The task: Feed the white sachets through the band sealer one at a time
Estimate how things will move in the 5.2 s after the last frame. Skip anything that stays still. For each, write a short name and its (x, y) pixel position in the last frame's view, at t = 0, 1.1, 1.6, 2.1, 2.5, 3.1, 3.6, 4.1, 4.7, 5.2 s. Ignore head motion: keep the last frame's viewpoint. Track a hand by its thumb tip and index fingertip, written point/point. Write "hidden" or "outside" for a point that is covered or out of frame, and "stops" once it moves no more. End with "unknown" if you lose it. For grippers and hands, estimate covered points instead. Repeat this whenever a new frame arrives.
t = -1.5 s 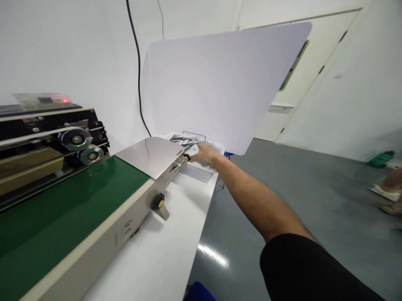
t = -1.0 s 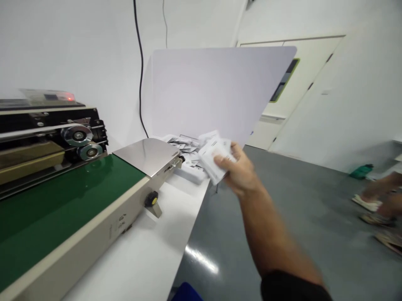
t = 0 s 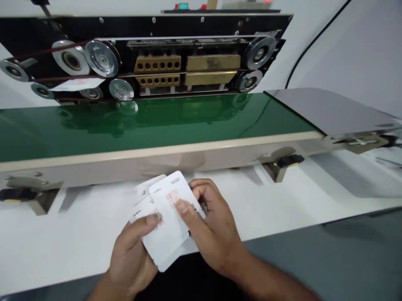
stack of white sachets: (161, 222) (168, 227) (165, 225) (162, 223) (157, 220) (158, 221) (154, 217) (153, 221) (149, 221) (152, 222)
white sachet: (175, 201) (209, 189) (306, 82) (274, 81) (237, 79) stops
white sachet: hidden hidden hidden hidden hidden (187, 204) (183, 216) (187, 203) (166, 202) (310, 79)
left hand: (158, 212)/(163, 187) (175, 212)/(158, 197) unknown
right hand: (183, 199)/(194, 205) (212, 191)/(228, 159) (309, 77)/(316, 69) unknown

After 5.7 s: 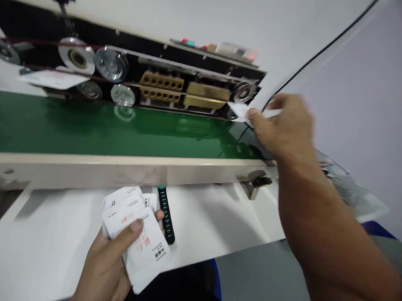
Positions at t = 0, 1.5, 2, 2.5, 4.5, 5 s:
stack of white sachets: (135, 234) (127, 226) (130, 225) (133, 224) hidden hidden
white sachet: hidden (177, 204) (282, 120) hidden (150, 98) (150, 98)
white sachet: hidden hidden hidden hidden (260, 161) (264, 111)

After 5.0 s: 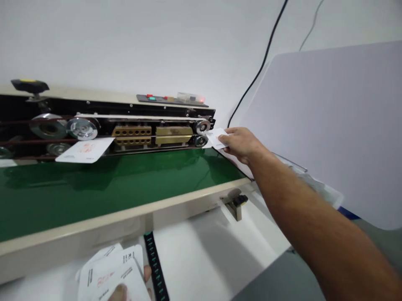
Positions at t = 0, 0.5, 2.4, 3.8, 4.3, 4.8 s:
stack of white sachets: hidden (105, 290) (116, 284) hidden hidden (118, 278)
white sachet: (217, 138) (31, 153) (31, 153) (31, 153) (31, 153) hidden
white sachet: hidden hidden (200, 141) (156, 144) stops
white sachet: hidden hidden hidden (191, 215) (221, 140) (186, 155)
right hand: (216, 138)/(217, 136) (149, 257)/(159, 225) (205, 136)/(214, 133) (198, 214)/(197, 202) (224, 141)/(221, 139) (170, 227)/(176, 217)

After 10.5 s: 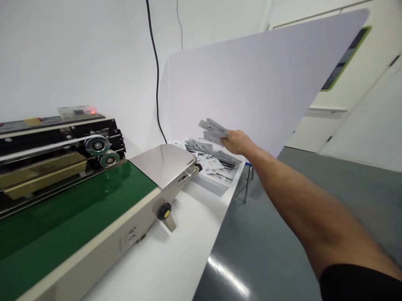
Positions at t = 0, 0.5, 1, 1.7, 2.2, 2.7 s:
stack of white sachets: (214, 131) (159, 206) hidden hidden hidden hidden

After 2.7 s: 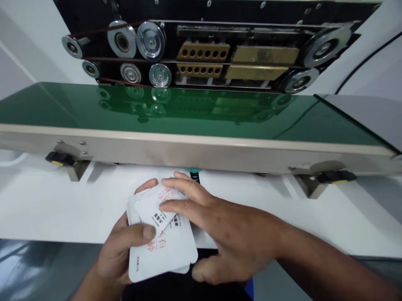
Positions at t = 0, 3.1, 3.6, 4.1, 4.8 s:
stack of white sachets: (160, 232) hidden hidden (164, 211) (146, 193)
white sachet: hidden outside (365, 64) (303, 72) (303, 72)
white sachet: hidden hidden hidden (168, 225) (161, 212)
right hand: (189, 275)/(160, 209) outside (347, 74)/(350, 66) (191, 214)/(203, 173) (166, 218)/(174, 176)

